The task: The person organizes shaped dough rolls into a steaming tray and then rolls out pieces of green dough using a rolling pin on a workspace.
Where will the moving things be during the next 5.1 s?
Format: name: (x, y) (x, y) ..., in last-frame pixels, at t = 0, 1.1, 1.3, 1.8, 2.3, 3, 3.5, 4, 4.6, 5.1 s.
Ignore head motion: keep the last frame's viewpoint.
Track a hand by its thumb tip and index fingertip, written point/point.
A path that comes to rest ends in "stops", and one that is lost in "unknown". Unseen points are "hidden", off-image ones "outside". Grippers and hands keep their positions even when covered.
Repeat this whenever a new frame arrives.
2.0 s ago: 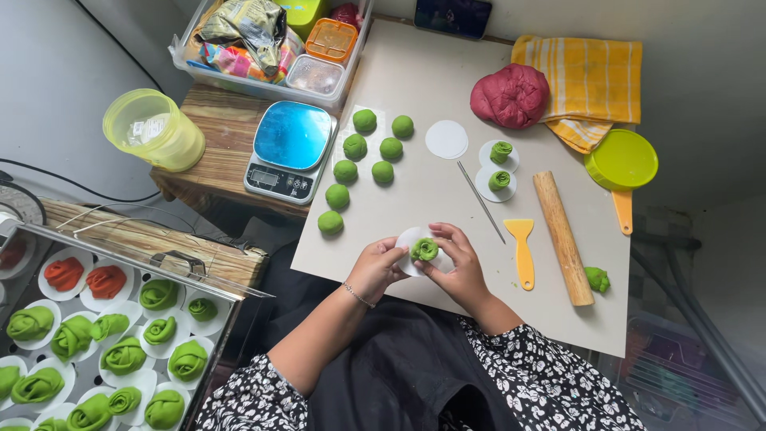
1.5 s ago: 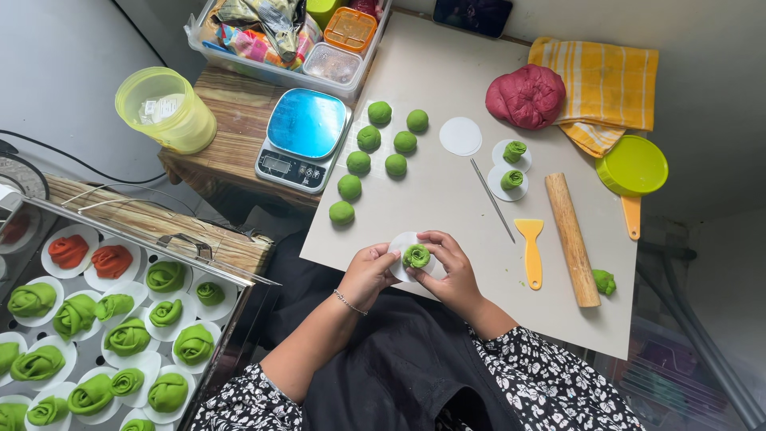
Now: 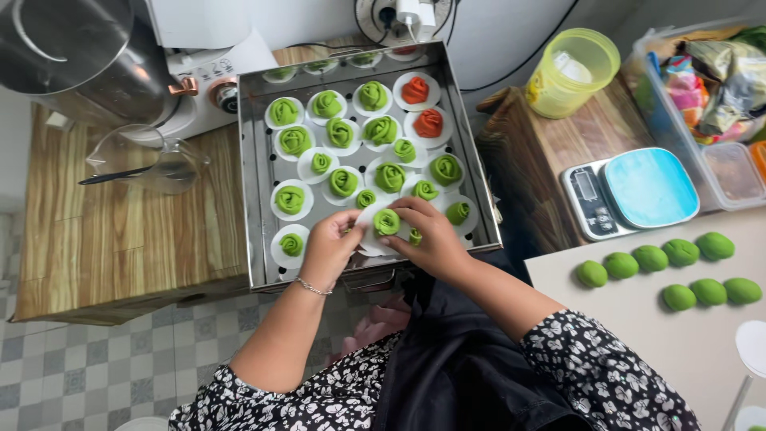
green dough rose on paper liner: (385, 223) (317, 209) stops
thin metal chopstick: (737, 405) (737, 405) (737, 405) (737, 405) (737, 405) (737, 405) (737, 405) (737, 405) (735, 391) (716, 391)
left hand: (366, 223)/(370, 212) (302, 218)/(301, 203) (297, 217)/(293, 202) (305, 217)/(294, 205) (313, 216)/(303, 207) (509, 288)/(522, 274) (644, 423)/(660, 429) outside (707, 425)/(712, 416) (723, 417)/(735, 401)
right hand: (384, 237)/(390, 215) (324, 219)/(325, 201) (326, 216)/(328, 199) (326, 218)/(330, 197) (334, 212)/(333, 189) (615, 323)/(616, 319) outside outside outside outside

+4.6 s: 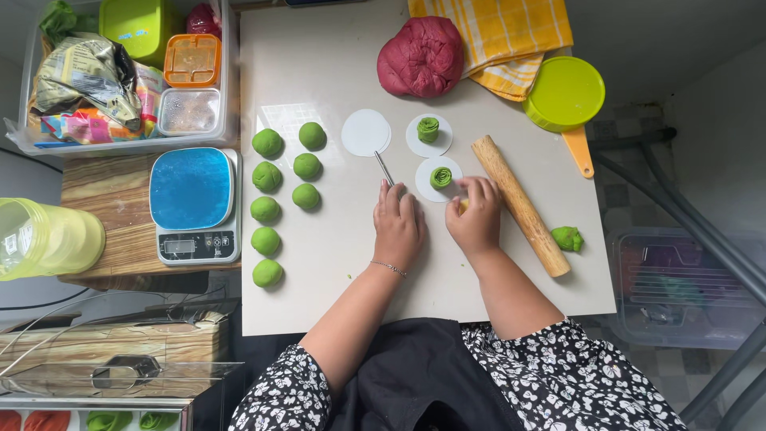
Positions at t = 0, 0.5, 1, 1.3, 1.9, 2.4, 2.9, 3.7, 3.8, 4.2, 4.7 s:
green dough rose on paper liner: (440, 178) (441, 178) (438, 179) (439, 179) (439, 180) (443, 181) (442, 180) (412, 234) (395, 257) (295, 350) outside
left hand: (419, 212)/(412, 205) (416, 191)/(405, 176) (418, 190)/(415, 183) (418, 188)/(417, 183) (422, 183)/(405, 148) (429, 175)/(426, 177) (428, 175)/(425, 171) (396, 238)/(402, 227) (379, 261)/(387, 247) (279, 361)/(285, 333) outside
right hand: (461, 199)/(458, 186) (434, 192)/(446, 168) (437, 195)/(448, 174) (438, 195)/(449, 173) (437, 195)/(449, 174) (436, 192)/(449, 176) (437, 193)/(450, 175) (401, 253)/(407, 231) (384, 279)/(388, 256) (288, 380)/(270, 359) outside

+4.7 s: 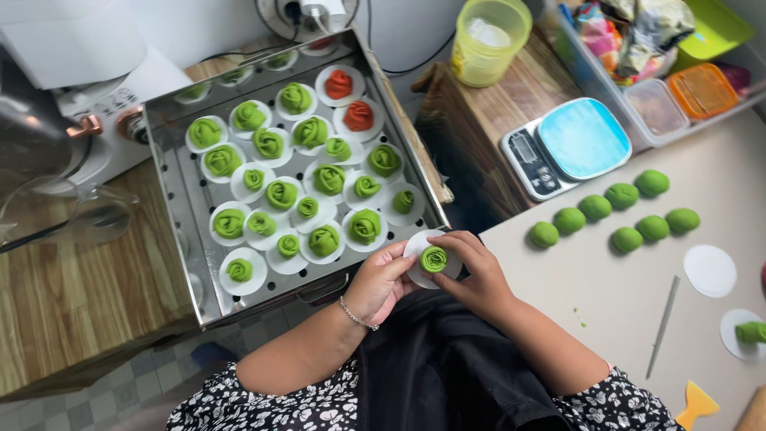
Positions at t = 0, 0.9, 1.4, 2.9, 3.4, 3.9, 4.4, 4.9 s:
green dough rose on paper liner: (433, 259) (289, 158) (294, 168) (293, 168) (293, 168) (293, 168) (293, 168) hidden
green dough rose on paper liner: (749, 333) (749, 333) (749, 333) (749, 333) (749, 333) (749, 333) (749, 333) (717, 352)
left hand: (419, 255)/(428, 242) (271, 167)/(263, 148) (265, 164)/(268, 148) (306, 253)/(307, 261) (541, 334)/(547, 337) (629, 355)/(646, 352) (660, 368)/(668, 348) (682, 364)/(696, 349)
right hand: (427, 270)/(431, 238) (289, 172)/(282, 145) (303, 180)/(294, 158) (498, 189)/(496, 191) (657, 322)/(654, 330) (759, 382)/outside (714, 353)/(725, 348) (716, 371)/(719, 380)

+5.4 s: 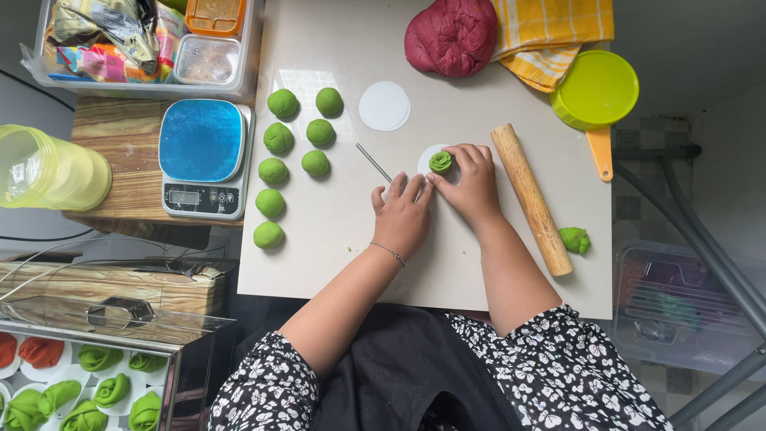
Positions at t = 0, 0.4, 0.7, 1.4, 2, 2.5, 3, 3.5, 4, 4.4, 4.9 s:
green dough rose on paper liner: (440, 162) (439, 163) (440, 163) (435, 164) (438, 163) (439, 160) (434, 170) (427, 200) (349, 276) (245, 339) outside
left hand: (421, 209)/(428, 188) (410, 188)/(413, 172) (424, 179)/(417, 158) (413, 174)/(412, 175) (421, 176)/(419, 174) (419, 161)/(418, 150) (413, 168)/(419, 160) (401, 195)/(414, 184) (327, 280)/(340, 258) (226, 350)/(234, 321) outside
right hand: (429, 179)/(443, 153) (431, 180)/(442, 153) (435, 181)/(441, 150) (431, 180)/(441, 157) (431, 180)/(441, 156) (429, 174)/(444, 153) (421, 186)/(435, 162) (418, 218)/(428, 192) (338, 304)/(331, 273) (230, 381)/(202, 360) outside

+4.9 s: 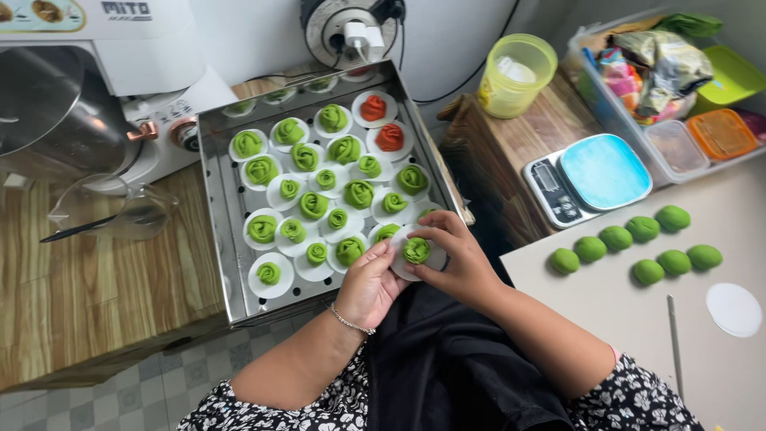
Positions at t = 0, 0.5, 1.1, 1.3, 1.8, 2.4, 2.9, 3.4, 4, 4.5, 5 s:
green dough rose on paper liner: (415, 250) (308, 217) (265, 200) (265, 203) (259, 203) (252, 203) (243, 204) stops
left hand: (394, 245)/(408, 233) (274, 213)/(282, 202) (227, 186)/(226, 185) (230, 180)/(222, 180) (224, 181)/(221, 189) (213, 176)/(215, 187) (207, 179)/(214, 190) (207, 181)/(213, 188) (209, 180)/(215, 184) (213, 181)/(216, 186) (302, 226)/(301, 198)
right hand: (408, 266)/(411, 235) (290, 229)/(289, 200) (248, 210)/(250, 184) (260, 211)/(257, 188) (260, 210)/(247, 183) (260, 204)/(268, 202) (257, 198)/(257, 197) (252, 203)/(260, 203) (254, 208)/(263, 202) (254, 209)/(260, 198) (458, 229)/(448, 216)

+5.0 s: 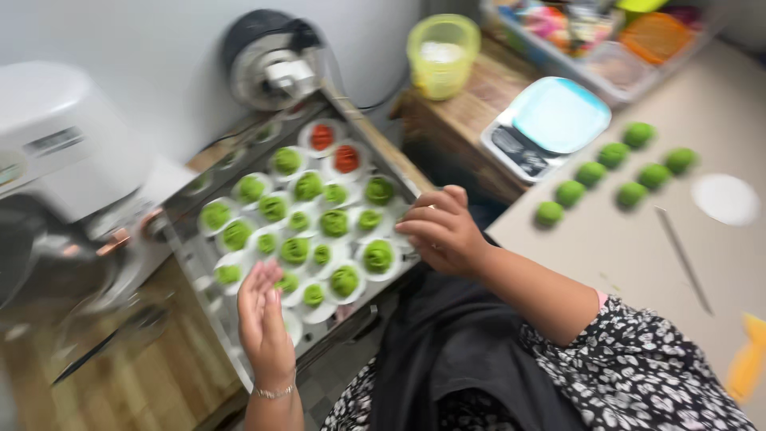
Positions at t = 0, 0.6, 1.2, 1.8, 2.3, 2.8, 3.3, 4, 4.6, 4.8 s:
thin metal chopstick: (685, 260) (685, 260) (692, 250) (712, 256) (732, 264) (745, 267) (758, 263) (757, 266) outside outside
green dough ball: (630, 195) (630, 195) (630, 195) (630, 195) (630, 195) (630, 195) (616, 186) (616, 189) (607, 188) (632, 226)
left hand: (270, 294)/(260, 266) (614, 316)/(621, 311) (642, 289)/(648, 268) (641, 289)/(645, 268) (639, 289)/(645, 268) (642, 277)/(644, 256) (621, 218)/(631, 184) (645, 263)/(665, 238) (605, 202)/(617, 182) (623, 234)/(642, 216)
right hand: (411, 239)/(398, 229) outside/(754, 317) (702, 305)/(702, 291) (713, 310)/(711, 298) (722, 315)/(725, 306) (716, 311)/(734, 300) (708, 304)/(733, 294) (735, 321)/(740, 317) (695, 274)/(719, 261) (681, 262)/(692, 243)

